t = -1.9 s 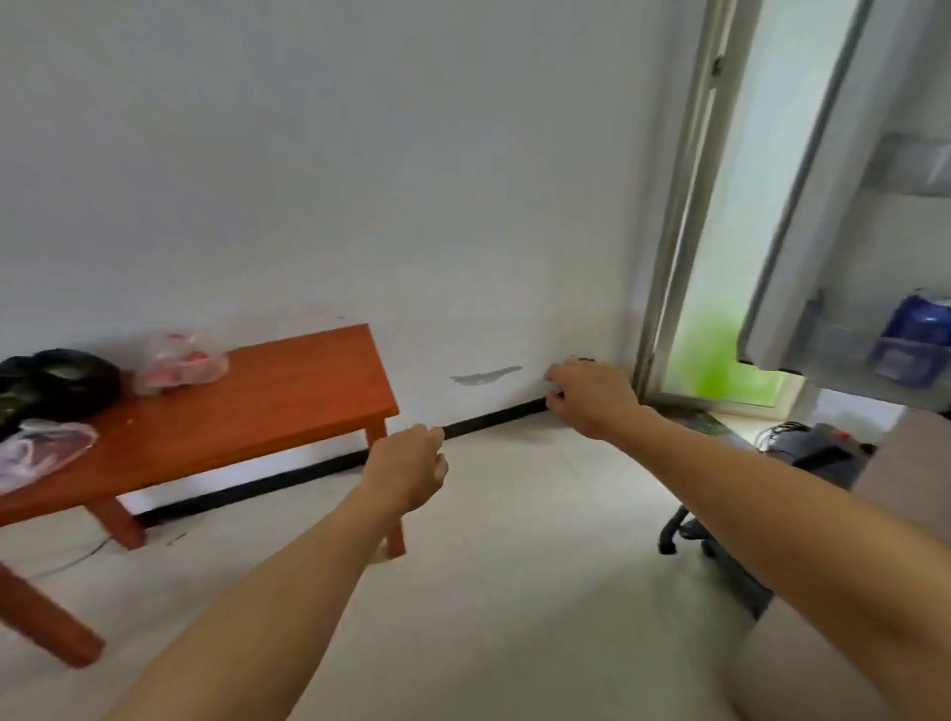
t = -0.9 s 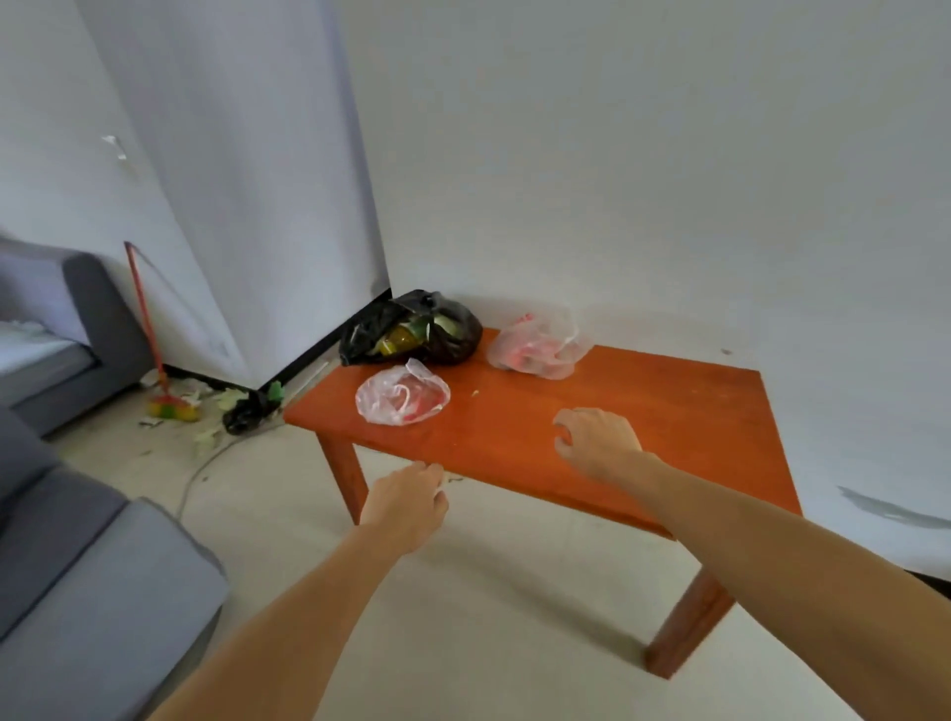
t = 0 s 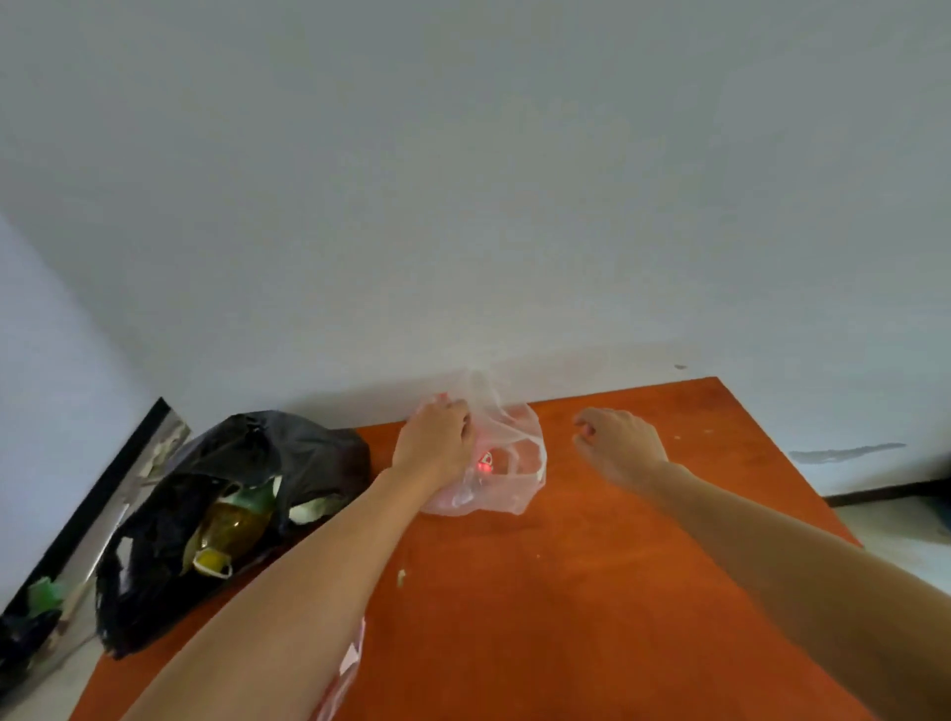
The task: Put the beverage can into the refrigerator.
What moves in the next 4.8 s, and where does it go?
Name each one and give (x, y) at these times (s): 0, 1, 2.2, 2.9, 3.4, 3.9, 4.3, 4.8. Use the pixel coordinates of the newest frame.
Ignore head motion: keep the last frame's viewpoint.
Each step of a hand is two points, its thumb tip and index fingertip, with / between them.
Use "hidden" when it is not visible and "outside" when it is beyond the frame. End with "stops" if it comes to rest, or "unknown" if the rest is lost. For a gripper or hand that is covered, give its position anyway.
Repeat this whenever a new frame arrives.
red cola can: (484, 464) (436, 459) (509, 423) outside hidden hidden hidden hidden
red cola can: hidden (472, 456) (632, 468) hidden hidden hidden hidden hidden
clear plastic bag with red print: (483, 453) (462, 478) stops
left hand: (468, 416)/(465, 421) (438, 447)/(426, 444) (525, 443)/(517, 395) outside unknown
right hand: (577, 430)/(573, 416) (455, 445)/(478, 426) (609, 466)/(656, 447) unknown

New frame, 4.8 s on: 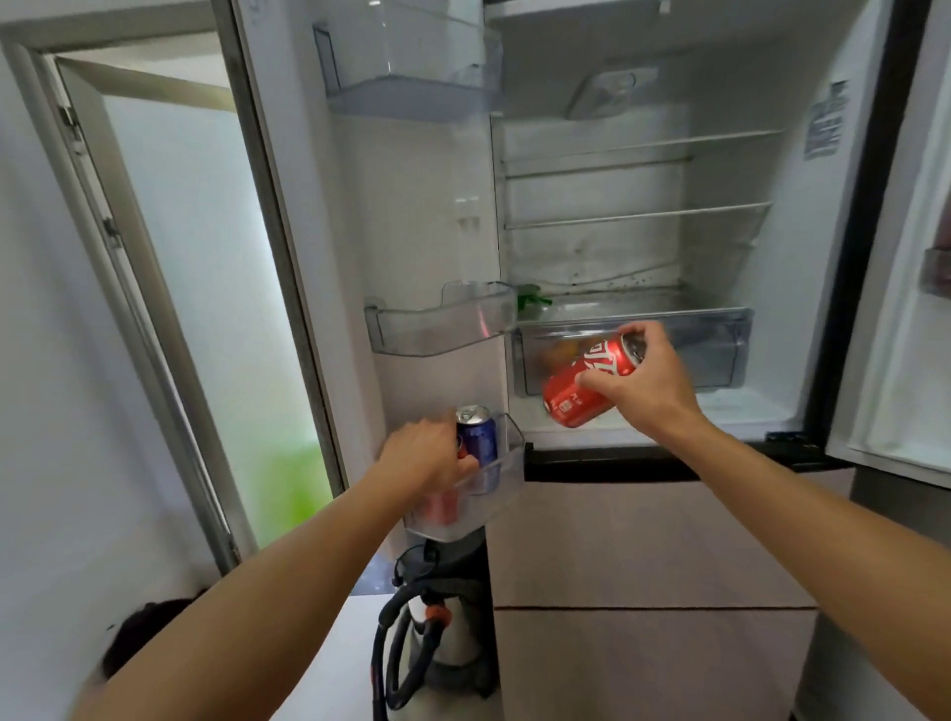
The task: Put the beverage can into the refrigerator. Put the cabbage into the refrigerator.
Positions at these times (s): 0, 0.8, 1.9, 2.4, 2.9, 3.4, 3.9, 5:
red cola can: (440, 498) (426, 464) stops
red cola can: (591, 379) (449, 256) (445, 272) stops
left hand: (473, 456)/(453, 429) (462, 329)/(442, 309) (240, 526)/(204, 519) unknown
right hand: (575, 378)/(616, 332) (436, 255)/(429, 200) (302, 283)/(272, 264) unknown

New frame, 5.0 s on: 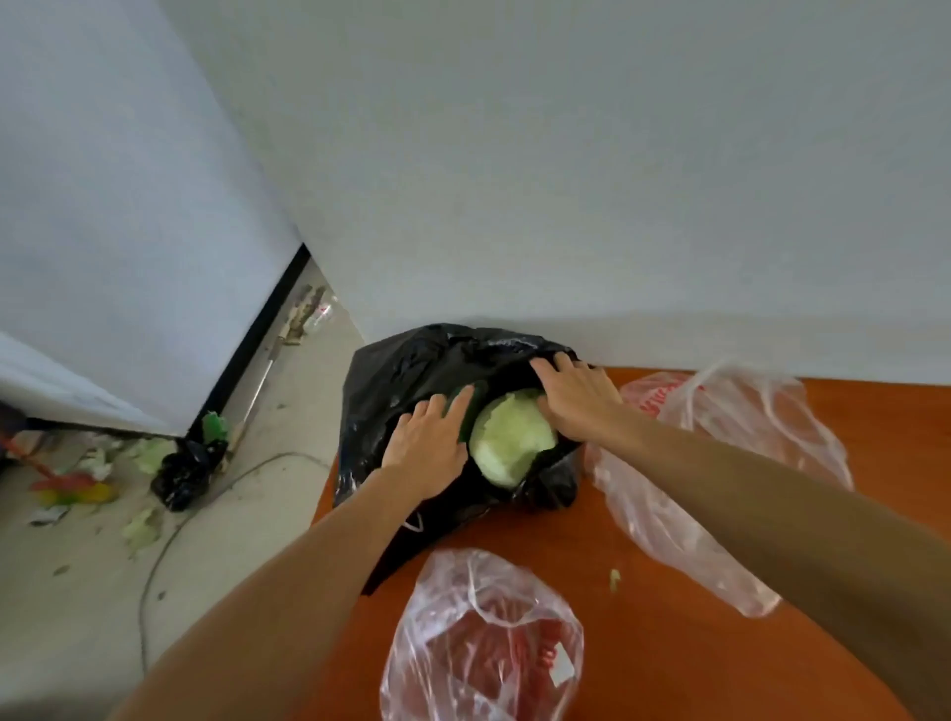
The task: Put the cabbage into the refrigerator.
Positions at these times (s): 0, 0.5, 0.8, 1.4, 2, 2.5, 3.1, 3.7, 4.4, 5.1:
green cabbage: (511, 437) (511, 437) (523, 433) (517, 418) (491, 377) (474, 346) outside hidden hidden hidden
left hand: (466, 438)/(466, 378) (479, 391)/(487, 370) (491, 404)/(493, 394) (500, 405)/(495, 379) (458, 331)/(472, 306) (429, 318)/(452, 271) unknown
right hand: (540, 391)/(533, 356) (592, 471)/(576, 418) (578, 404)/(571, 387) (495, 458)/(536, 376) (462, 409)/(527, 322) (435, 408)/(523, 289) unknown

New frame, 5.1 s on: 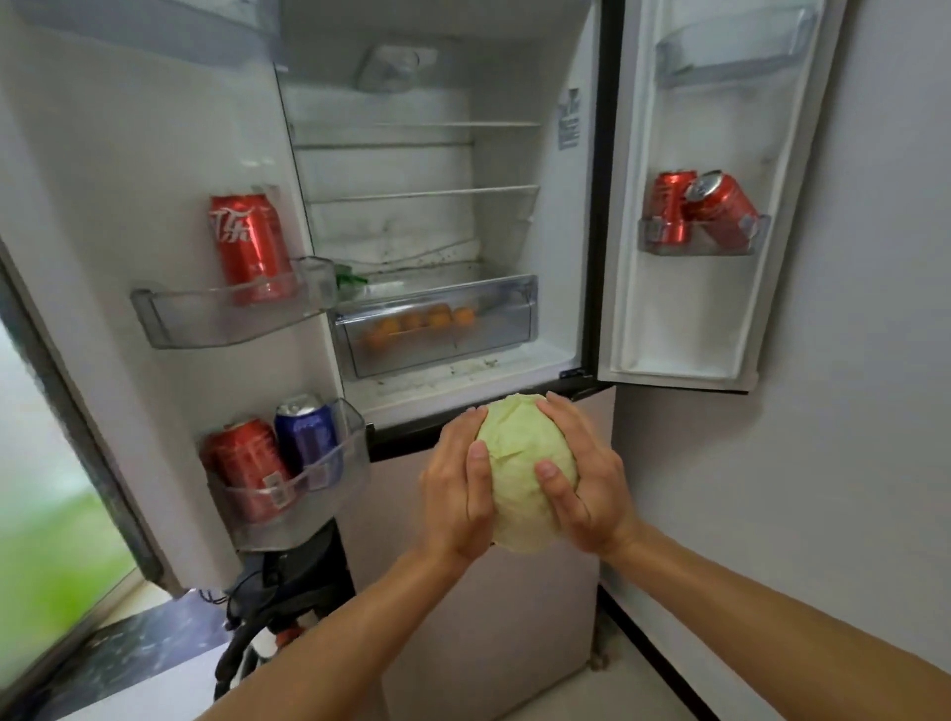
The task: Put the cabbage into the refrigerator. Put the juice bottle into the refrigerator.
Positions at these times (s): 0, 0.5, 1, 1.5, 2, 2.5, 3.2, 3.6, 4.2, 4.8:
green cabbage: (522, 471) (526, 295) (487, 245) (465, 242) (456, 242) (451, 238) (463, 234) (459, 236) (459, 236) hidden
left hand: (477, 439)/(488, 410) (497, 259)/(502, 257) (467, 209)/(474, 221) (451, 206)/(449, 216) (441, 211)/(438, 220) (416, 249)/(410, 251) (415, 265)/(406, 264) (421, 271)/(412, 272) (422, 343)/(410, 346) outside
right hand: (543, 450)/(539, 396) (538, 266)/(534, 249) (498, 215)/(491, 211) (475, 208)/(468, 217) (466, 210)/(467, 222) (446, 258)/(456, 210) (445, 229)/(465, 212) (463, 246)/(472, 229) (441, 317)/(439, 307) (359, 657)/(354, 641)

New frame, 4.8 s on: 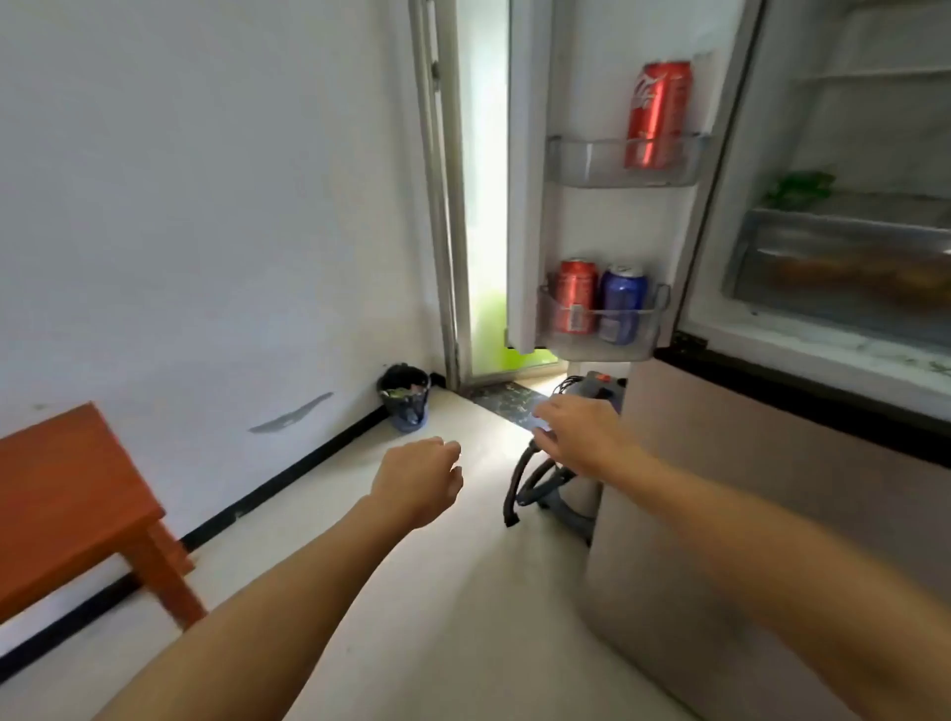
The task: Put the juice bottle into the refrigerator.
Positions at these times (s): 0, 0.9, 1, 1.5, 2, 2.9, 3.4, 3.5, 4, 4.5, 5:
left hand: (462, 462)/(454, 456) outside outside outside outside outside outside outside outside outside outside
right hand: (537, 431)/(545, 425) outside outside outside outside outside outside outside outside outside outside

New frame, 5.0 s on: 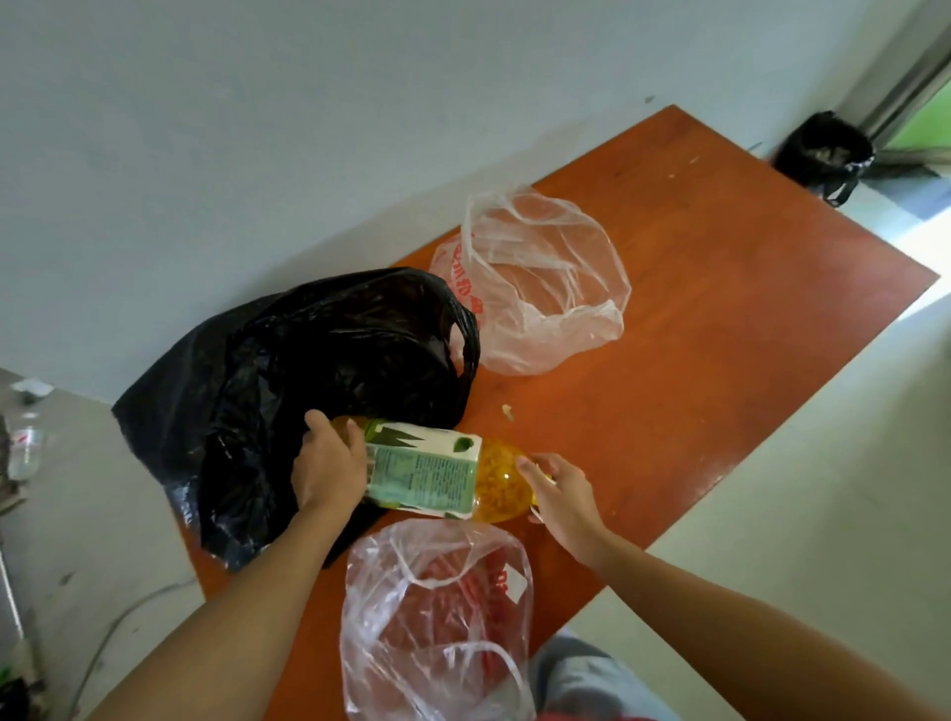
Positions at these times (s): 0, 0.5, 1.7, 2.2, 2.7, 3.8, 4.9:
orange juice bottle: (431, 471) (452, 481) outside outside outside hidden hidden
left hand: (346, 421)/(327, 434) (380, 451)/(355, 434) outside outside outside unknown
right hand: (519, 456)/(524, 458) (522, 476)/(555, 438) outside outside unknown

